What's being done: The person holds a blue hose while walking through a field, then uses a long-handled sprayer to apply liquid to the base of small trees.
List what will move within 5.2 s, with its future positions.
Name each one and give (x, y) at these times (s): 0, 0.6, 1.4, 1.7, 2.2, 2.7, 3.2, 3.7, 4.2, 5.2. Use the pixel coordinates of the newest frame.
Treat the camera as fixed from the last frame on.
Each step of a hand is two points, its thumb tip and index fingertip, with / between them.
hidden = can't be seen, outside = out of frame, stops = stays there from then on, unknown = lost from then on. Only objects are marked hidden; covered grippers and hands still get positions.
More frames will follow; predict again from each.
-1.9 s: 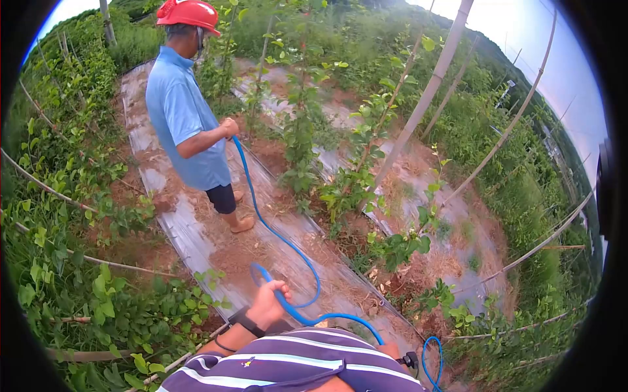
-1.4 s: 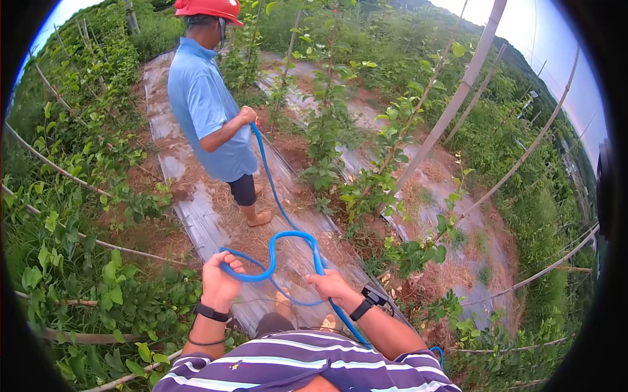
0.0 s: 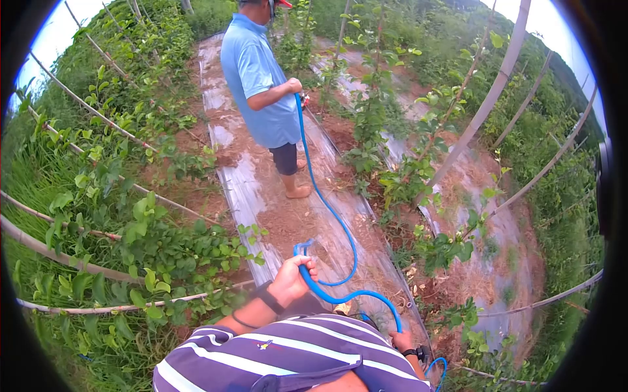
left hand: (308, 257)/(308, 262) (305, 255)/(303, 261) (300, 258)/(299, 264) (299, 263)/(298, 267) (291, 266)/(290, 270) (294, 263)/(294, 269) (296, 265)/(295, 271) (283, 257)/(283, 263) (286, 261)/(286, 266) (291, 259)/(291, 264)

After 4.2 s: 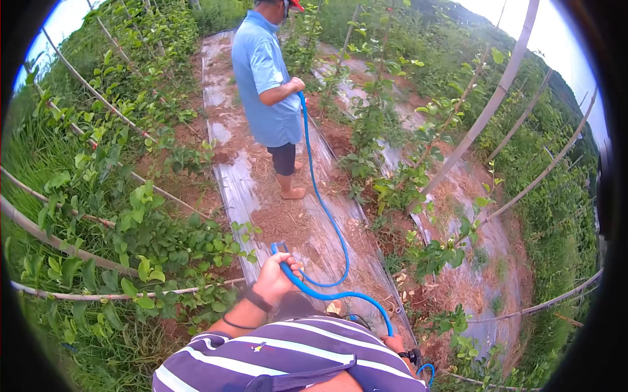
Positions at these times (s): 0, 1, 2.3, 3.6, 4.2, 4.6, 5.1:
blue hose: (339, 296) (338, 295) (334, 292) (309, 232) (253, 122) (290, 162) (326, 168)
left hand: (288, 254)/(288, 258) (293, 252)/(293, 256) (289, 249)/(288, 254) (257, 185)/(258, 187) (193, 57)/(199, 54) (242, 114)/(242, 116) (284, 118)/(284, 121)
right hand: (381, 338)/(384, 339) (382, 339)/(384, 341) (381, 333)/(382, 335) (367, 276)/(369, 278) (326, 192)/(328, 195) (350, 214)/(353, 217) (370, 222)/(372, 226)

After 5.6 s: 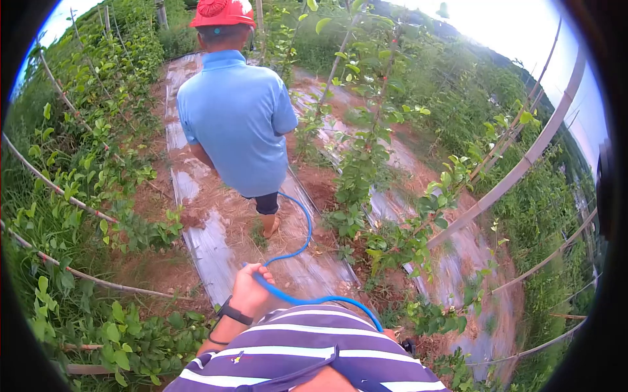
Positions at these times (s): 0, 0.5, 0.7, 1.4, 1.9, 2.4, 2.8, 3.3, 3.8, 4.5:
blue hose: (319, 301) (300, 307) (297, 309) (293, 311) (291, 314) (289, 315) (290, 316) (292, 316) (295, 314) (297, 312)
left hand: (258, 264)/(259, 267) (239, 272)/(239, 275) (235, 270)/(236, 274) (239, 276)/(239, 281) (245, 276)/(246, 280) (242, 281)/(242, 284) (247, 281)/(248, 284) stops
right hand: (372, 334)/(376, 336) (360, 341)/(364, 344) (356, 348)/(360, 350) (344, 344)/(349, 347) (346, 344)/(351, 346) (346, 344)/(349, 347) (344, 348)/(346, 351) stops

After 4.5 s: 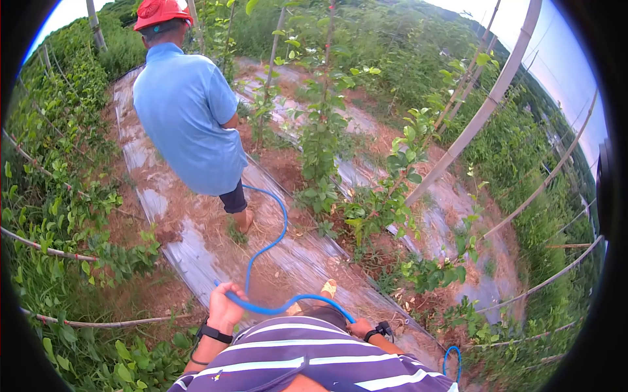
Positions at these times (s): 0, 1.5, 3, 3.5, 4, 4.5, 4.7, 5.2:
blue hose: (289, 303) (294, 301) (308, 281) stops
left hand: (229, 282)/(230, 288) (233, 275)/(233, 280) (256, 252)/(256, 257) (257, 251)/(257, 256) (255, 256)/(255, 260) (252, 257)/(253, 261) (251, 256)/(251, 260) (244, 258)/(245, 262)
right hand: (347, 327)/(351, 330) (352, 325)/(358, 329) (360, 309)/(365, 313) (360, 309)/(365, 313) (361, 311)/(364, 314) (359, 311)/(363, 315) (359, 311)/(364, 314) (364, 313)/(367, 317)

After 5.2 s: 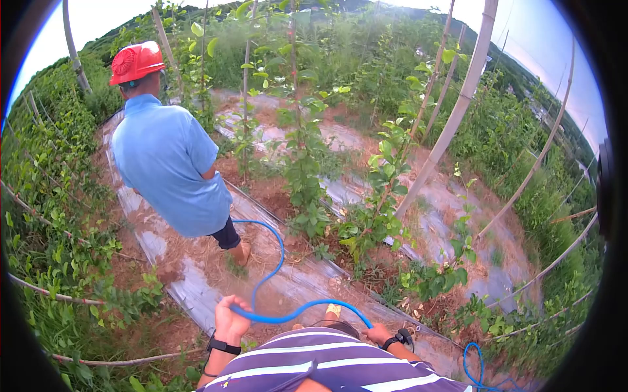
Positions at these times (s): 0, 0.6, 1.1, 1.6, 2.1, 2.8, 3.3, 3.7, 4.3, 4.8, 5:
blue hose: (299, 311) (294, 314) (305, 306) (325, 285) (333, 285) stops
left hand: (232, 296)/(233, 299) (222, 299)/(223, 302) (231, 293)/(232, 298) (259, 273)/(261, 278) (273, 269)/(275, 273) (276, 267)/(278, 271) (275, 272)/(278, 275) (273, 277)/(275, 281) (278, 269)/(279, 273) (274, 269)/(275, 272) (272, 271)/(273, 274)
right hand: (362, 332)/(366, 335) (368, 332)/(372, 336) (376, 318)/(380, 321) (377, 302)/(380, 306) (384, 302)/(388, 306) (385, 299)/(389, 303) (388, 303)/(393, 307) (388, 300)/(392, 303) stops

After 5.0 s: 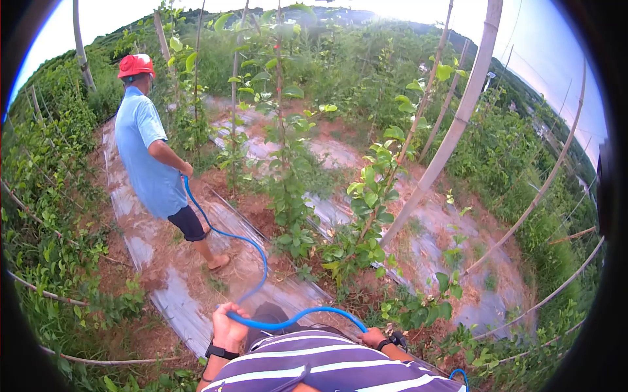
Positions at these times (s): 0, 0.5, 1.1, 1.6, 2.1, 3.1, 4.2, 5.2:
blue hose: (296, 318) (292, 316) (282, 322) (272, 326) (269, 333) (272, 337) (277, 358) (274, 385)
left hand: (229, 303)/(230, 305) (222, 304)/(224, 309) (212, 308)/(214, 312) (201, 316)/(202, 320) (197, 320)/(199, 323) (208, 325)/(210, 328) (213, 367)/(215, 369) outside
right hand: (357, 336)/(362, 338) (356, 335)/(361, 337) (350, 339)/(356, 342) (345, 341)/(349, 344) (342, 347)/(347, 348) (346, 333)/(351, 334) (347, 334)/(351, 334) (335, 336)/(343, 335)

